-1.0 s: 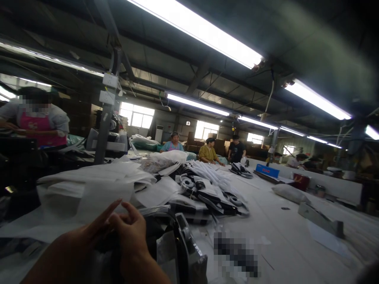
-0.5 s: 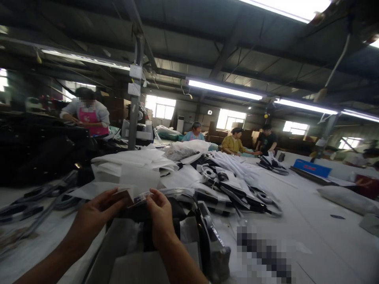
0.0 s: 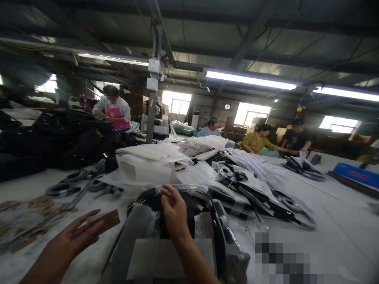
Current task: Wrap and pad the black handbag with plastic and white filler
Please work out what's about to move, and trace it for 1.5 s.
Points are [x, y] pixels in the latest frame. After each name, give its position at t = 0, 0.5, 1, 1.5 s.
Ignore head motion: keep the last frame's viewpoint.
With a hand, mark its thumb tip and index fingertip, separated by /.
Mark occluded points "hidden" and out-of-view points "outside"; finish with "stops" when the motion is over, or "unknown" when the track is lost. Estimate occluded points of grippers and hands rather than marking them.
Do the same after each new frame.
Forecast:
small brown card tag: [107, 221] [117, 190] [110, 195] hidden
left hand: [101, 217]/[102, 209] [117, 185]/[113, 171] [106, 189]/[101, 179] [118, 201]/[124, 195]
right hand: [163, 195]/[164, 186] [137, 201]/[128, 200] [139, 201]/[132, 201] [202, 185]/[205, 178]

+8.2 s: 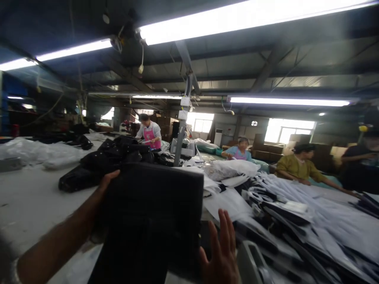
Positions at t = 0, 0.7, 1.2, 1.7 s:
black handbag with gold clasp: [151, 221] outside outside outside
left hand: [119, 171]/[126, 177] outside outside unknown
right hand: [205, 246]/[206, 229] outside outside/[236, 272] outside/[227, 265]

